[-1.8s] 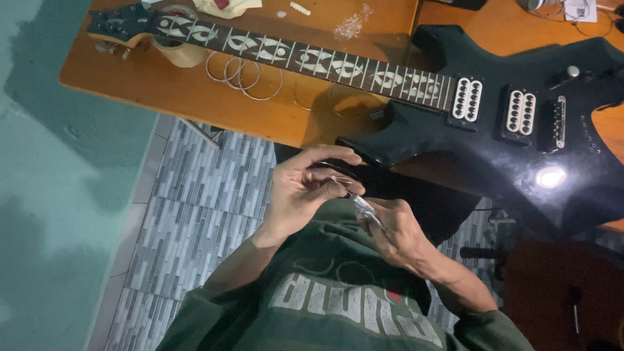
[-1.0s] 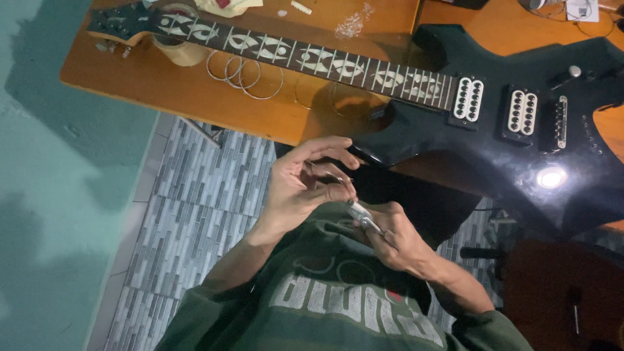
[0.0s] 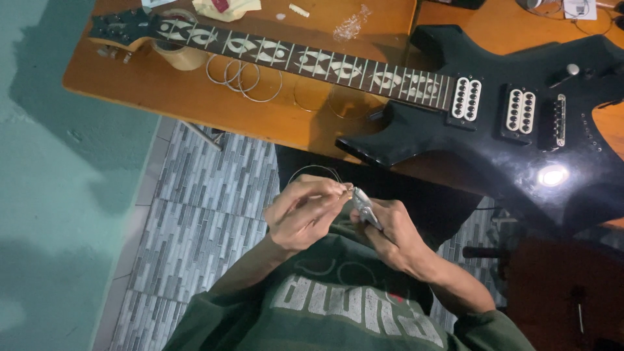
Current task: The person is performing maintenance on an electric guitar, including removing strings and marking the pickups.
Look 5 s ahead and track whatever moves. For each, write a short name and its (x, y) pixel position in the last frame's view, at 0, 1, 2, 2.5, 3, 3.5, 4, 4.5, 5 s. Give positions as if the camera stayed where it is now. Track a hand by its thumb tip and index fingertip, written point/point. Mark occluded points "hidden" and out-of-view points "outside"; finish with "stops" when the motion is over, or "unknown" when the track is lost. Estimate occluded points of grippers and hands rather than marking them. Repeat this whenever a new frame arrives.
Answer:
coiled guitar string: (315, 185) (319, 181) (318, 179) (320, 179) stops
left hand: (346, 193)/(339, 195) (345, 185)/(328, 164) (340, 185)/(327, 167) (342, 183)/(326, 161) (349, 186)/(337, 152) (356, 195)/(349, 151) (351, 186)/(342, 142) (352, 196)/(348, 148) (347, 180)/(339, 165)
right hand: (361, 228)/(353, 235) (363, 225)/(360, 239) (364, 224)/(355, 231) (368, 217)/(358, 230) (365, 219)/(363, 236) (363, 222)/(366, 241) (359, 221)/(363, 237) (362, 225)/(364, 245) (363, 223)/(356, 235)

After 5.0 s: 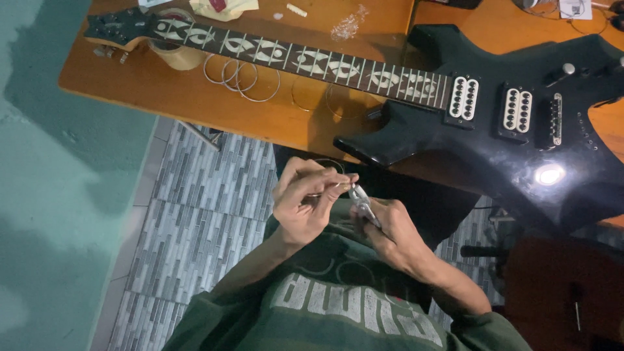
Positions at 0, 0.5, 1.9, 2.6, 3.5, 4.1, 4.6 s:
silver pliers: (365, 207) (359, 213) (361, 217) (360, 221) (358, 225) (367, 204) (362, 198)
coiled guitar string: (323, 178) (317, 179) (326, 175) (325, 175) (332, 176) (331, 156) (317, 151)
left hand: (346, 179)/(338, 164) (329, 180)/(321, 171) (344, 186)/(311, 155) (335, 194)/(319, 122) (350, 207)/(341, 124) (352, 183)/(321, 135) (336, 178)/(295, 149)
right hand: (362, 222)/(355, 234) (360, 234)/(352, 246) (362, 224)/(354, 240) (363, 233)/(363, 253) (358, 231)/(361, 253) (364, 219)/(359, 233) (361, 216)/(349, 213)

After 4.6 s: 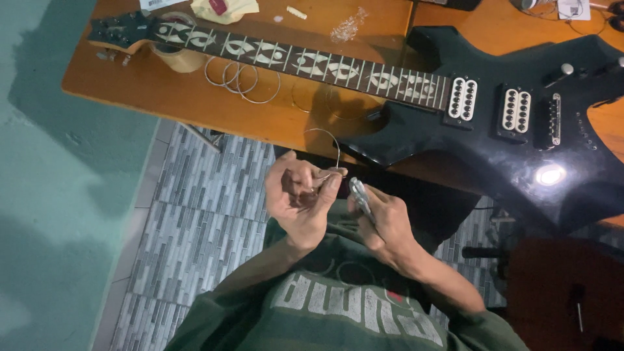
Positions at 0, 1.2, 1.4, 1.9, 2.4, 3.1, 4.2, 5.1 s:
silver pliers: (362, 199) (357, 193) (356, 193) (370, 194) (364, 206) (358, 215) (365, 200) (362, 204)
coiled guitar string: (317, 153) (320, 155) (320, 155) (327, 162) (327, 170) (325, 167) (317, 160) (327, 150)
left hand: (336, 179)/(294, 151) (340, 174)/(303, 145) (339, 173)/(304, 145) (346, 178)/(317, 142) (348, 179)/(329, 125) (348, 190)/(337, 120) (366, 181)/(382, 172) (355, 184)/(371, 191)
right hand: (360, 217)/(349, 215) (355, 203)/(348, 208) (355, 203)/(348, 209) (366, 211)/(360, 217) (363, 223)/(362, 237) (361, 228)/(357, 243) (362, 214)/(362, 222) (357, 206)/(360, 217)

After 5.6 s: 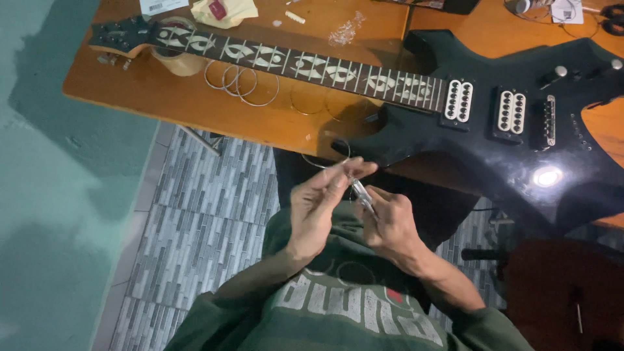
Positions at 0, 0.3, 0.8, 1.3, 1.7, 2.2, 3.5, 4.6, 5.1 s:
silver pliers: (364, 198) (359, 197) (364, 191) (378, 217) (366, 214) (367, 211) (363, 211) stops
coiled guitar string: (326, 147) (319, 143) (306, 156) (323, 175) (331, 142) (353, 146) (350, 155) (345, 151) (344, 151)
left hand: (348, 178)/(367, 166) (347, 168)/(347, 161) (339, 167)/(333, 158) (347, 183)/(341, 172) (345, 178)/(351, 155) (360, 177)/(367, 156) (353, 182)/(362, 163) (351, 181)/(355, 161) (350, 177)/(353, 158)
right hand: (362, 208)/(359, 217) (360, 209)/(362, 214) (365, 205)/(363, 198) (366, 247)/(358, 230) (356, 239)/(348, 236) (365, 246)/(351, 242) (359, 241)/(346, 238) stops

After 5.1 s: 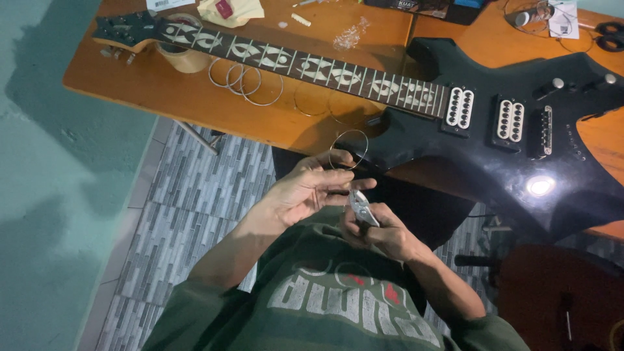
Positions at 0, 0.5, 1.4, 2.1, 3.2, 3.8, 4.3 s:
coiled guitar string: (349, 151) (348, 151) (338, 144) (337, 150) (331, 148) (348, 157) (339, 166)
left hand: (354, 177)/(357, 159) (355, 175)/(354, 158) (351, 169)/(349, 154) (348, 171)/(342, 161) (349, 171)/(336, 164) (354, 188)/(351, 143) (337, 185)/(345, 177)
right hand: (359, 238)/(351, 236) (361, 240)/(352, 237) (361, 240)/(355, 237) (360, 240)/(351, 236) (358, 239)/(355, 236) (354, 235)/(360, 240) (360, 242)/(361, 245)

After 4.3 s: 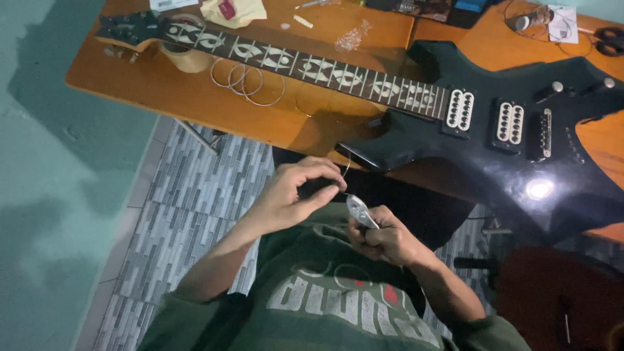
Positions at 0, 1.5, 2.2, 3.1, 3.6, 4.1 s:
silver pliers: (362, 214) (344, 200) (360, 201) (365, 214) (366, 213) (360, 212)
coiled guitar string: (339, 166) (303, 167) (314, 173) (322, 172) (324, 171) (340, 170)
left hand: (337, 185)/(345, 177) (324, 184)/(323, 185) (336, 185)/(339, 184) (343, 192)/(346, 187) (345, 196)/(348, 192) (342, 194)/(338, 201)
right hand: (360, 242)/(361, 245) (358, 210)/(357, 210) (356, 228)/(346, 230) (372, 247)/(365, 254) (369, 238)/(369, 248) (363, 234)/(363, 243)

